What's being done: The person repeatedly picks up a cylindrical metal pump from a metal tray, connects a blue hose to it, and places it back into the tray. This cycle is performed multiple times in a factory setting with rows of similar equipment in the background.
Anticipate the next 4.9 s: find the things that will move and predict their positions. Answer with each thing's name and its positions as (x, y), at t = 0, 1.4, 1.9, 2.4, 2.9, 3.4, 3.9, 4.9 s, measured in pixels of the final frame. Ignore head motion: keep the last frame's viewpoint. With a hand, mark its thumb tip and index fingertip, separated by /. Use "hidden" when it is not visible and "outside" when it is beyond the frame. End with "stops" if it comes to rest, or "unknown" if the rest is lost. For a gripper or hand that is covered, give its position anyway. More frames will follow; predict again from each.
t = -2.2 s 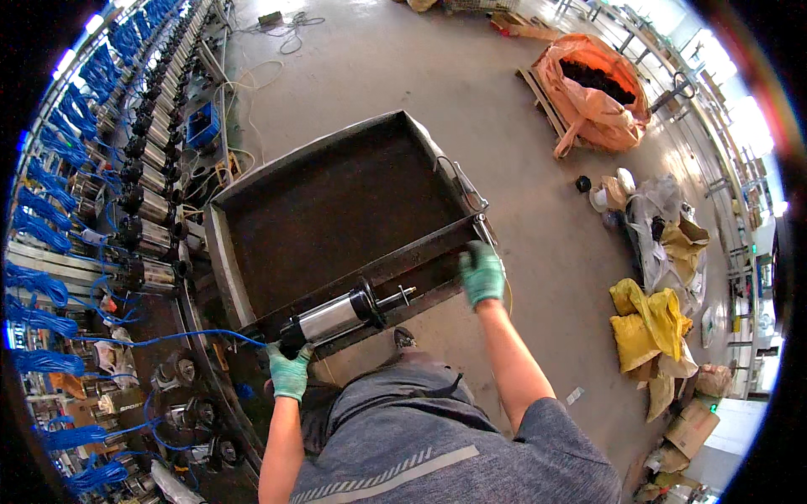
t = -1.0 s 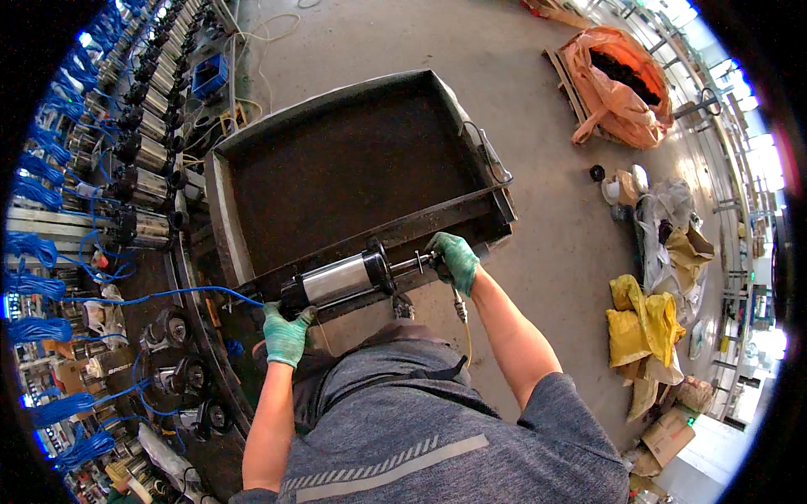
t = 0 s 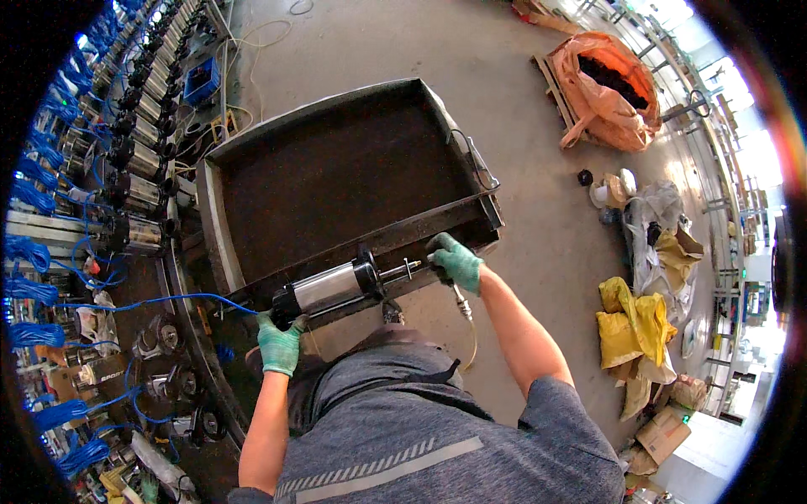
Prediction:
silver air tool with yellow hose: (453, 285) (494, 218) stops
metal tube fitting: hidden (244, 301) (244, 301) (272, 316) (273, 316) (274, 315) (270, 315) (267, 316)
left hand: (307, 317)/(277, 308) (229, 324)/(216, 304) (234, 307)/(232, 300) (253, 316)/(258, 313) (253, 309)/(265, 317) (268, 327)/(261, 304) (263, 323)/(263, 306) (261, 323)/(258, 315)
right hand: (433, 254)/(430, 250) (347, 267)/(350, 260) stops

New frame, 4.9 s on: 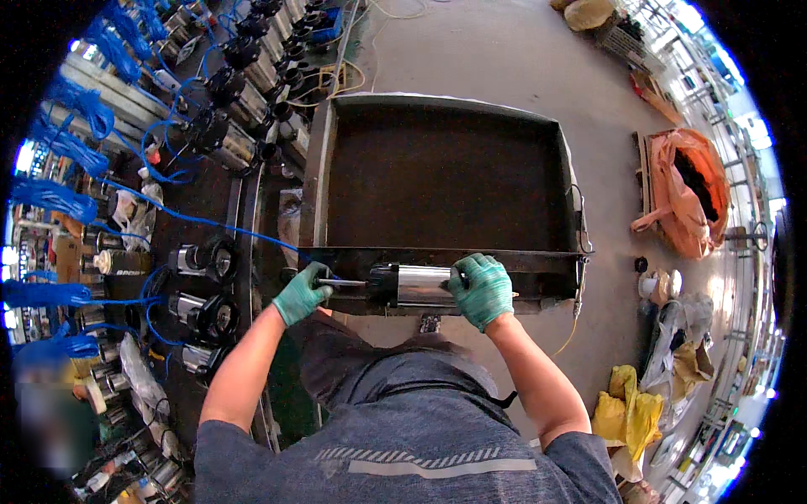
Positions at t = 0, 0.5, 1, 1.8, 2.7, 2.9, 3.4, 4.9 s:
silver air tool with yellow hose: (581, 280) (581, 280) (581, 280) (581, 280) (581, 280) (581, 280) (577, 278) (304, 311)
left hand: (332, 287)/(332, 278) (331, 265)/(334, 286) (333, 286)/(332, 277) (333, 293)/(330, 286) (320, 287)/(323, 276) (321, 284)/(320, 270) (313, 282)/(296, 266) (309, 270)/(312, 282)
right hand: (456, 272)/(460, 270) (455, 273)/(458, 272) (455, 277)/(459, 273) (455, 275)/(460, 273) (450, 277)/(455, 275) (448, 277)/(453, 271) (570, 293)/(571, 296) (461, 277)/(460, 272)

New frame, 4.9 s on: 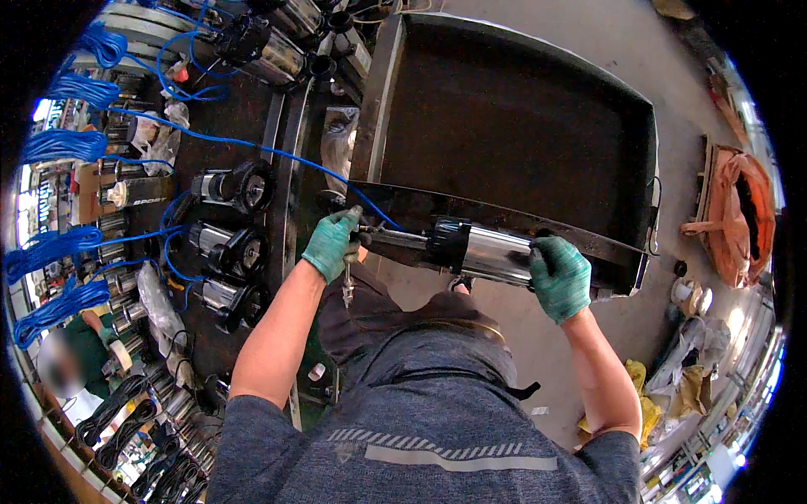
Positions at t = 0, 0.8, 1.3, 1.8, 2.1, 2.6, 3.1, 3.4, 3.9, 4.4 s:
cylindrical steel pump with black ends: (494, 255) (495, 254) (495, 252) (506, 254) (506, 254) (506, 254) (498, 255) (548, 242) (553, 167) (518, 154)
silver air tool with yellow hose: (348, 258) (348, 259) (347, 258) (513, 277) (618, 272) (635, 274) stops
metal tube fitting: (397, 234) (398, 241) (396, 237) (396, 236) (396, 236) (396, 236) (396, 236) (442, 200) (481, 140) (453, 137)
blue pump cable: (271, 152) (271, 152) (271, 152) (271, 152) (271, 152) (271, 152) (255, 155) (250, 171) (291, 129) (293, 137)
left hand: (357, 206)/(359, 221) (363, 210)/(364, 224) (362, 208)/(364, 221) (488, 197)/(497, 190) (510, 242)/(510, 220) (329, 207)/(332, 191) (326, 190)/(333, 175) (316, 203)/(317, 190) (409, 171)/(415, 158) (397, 157)/(401, 149)
right hand: (535, 252)/(536, 246) (538, 257)/(538, 249) (535, 257)/(536, 246) (506, 310)/(522, 268) (600, 303)/(605, 298) (620, 292)/(627, 292) (535, 274)/(540, 254) (602, 254)/(601, 245) (589, 172)/(593, 163) (550, 157)/(554, 145)

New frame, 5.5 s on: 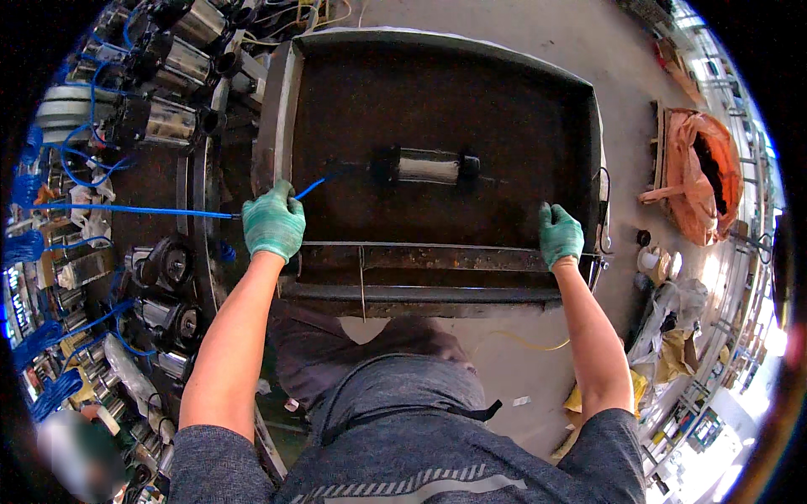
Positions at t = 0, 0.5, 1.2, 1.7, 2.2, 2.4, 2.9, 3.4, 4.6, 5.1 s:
left hand: (290, 199)/(290, 195) (288, 201)/(287, 196) (285, 201)/(283, 195) (283, 200)/(274, 188) (282, 200)/(275, 195) (282, 200)/(276, 194) stops

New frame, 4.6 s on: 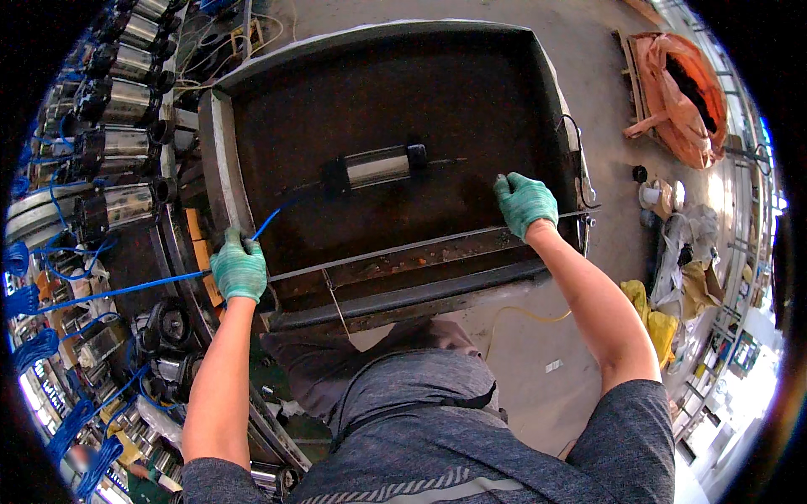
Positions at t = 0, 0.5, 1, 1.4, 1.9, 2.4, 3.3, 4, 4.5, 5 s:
cylindrical steel pump with black ends: (376, 166) (376, 166) (376, 166) (376, 166) (376, 166) (376, 166) (401, 164) (383, 185) (381, 192) (381, 193)
blue pump cable: (158, 283) (158, 284) (158, 282) (159, 282) (158, 282) (166, 279) (178, 223) stops
left hand: (248, 240)/(239, 232) (247, 240)/(238, 231) (247, 240)/(239, 231) (247, 240)/(238, 232) (248, 240)/(240, 231) (251, 238)/(246, 231) (410, 145)/(403, 148) (379, 187)/(364, 187) (375, 195)/(361, 197) (375, 195)/(361, 198)
right hand: (501, 177)/(509, 189) (501, 177)/(508, 188) (501, 177)/(508, 188) (501, 177)/(508, 188) (502, 176)/(511, 188) (505, 175)/(514, 185) (495, 175)/(496, 187) stops

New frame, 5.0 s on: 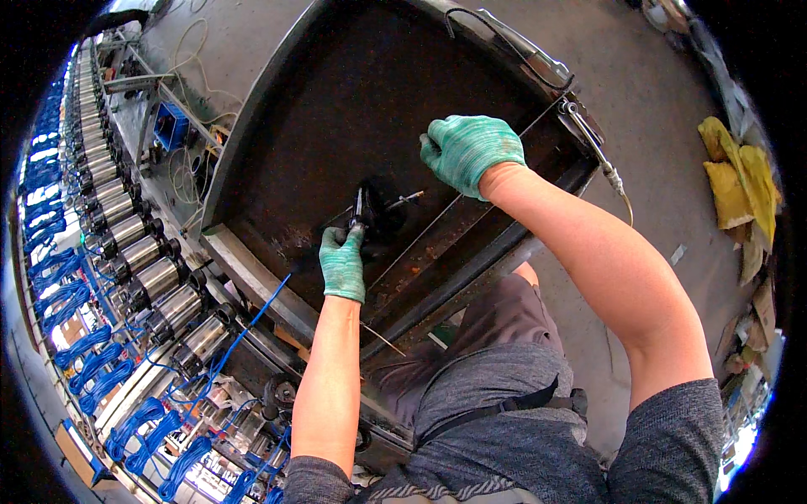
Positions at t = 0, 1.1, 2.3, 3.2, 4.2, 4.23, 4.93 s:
cylindrical steel pump with black ends: (369, 214) (313, 256) (412, 305) (423, 273) (415, 290) (415, 291) (418, 281)
metal tube fitting: hidden hidden (356, 362) (375, 308) (366, 329) (367, 329) (371, 312)
left hand: (359, 225)/(348, 236) (300, 292)/(290, 313) (418, 345)/(391, 331) (346, 326)/(359, 328) (353, 361)/(345, 347) (355, 361)/(346, 348) (351, 340)/(357, 334)
right hand: (427, 143)/(440, 142) (382, 224)/(382, 193) (492, 236)/(488, 232) (506, 228)/(503, 225) (486, 213)/(504, 232) (485, 213)/(503, 231) (482, 234)/(468, 230)

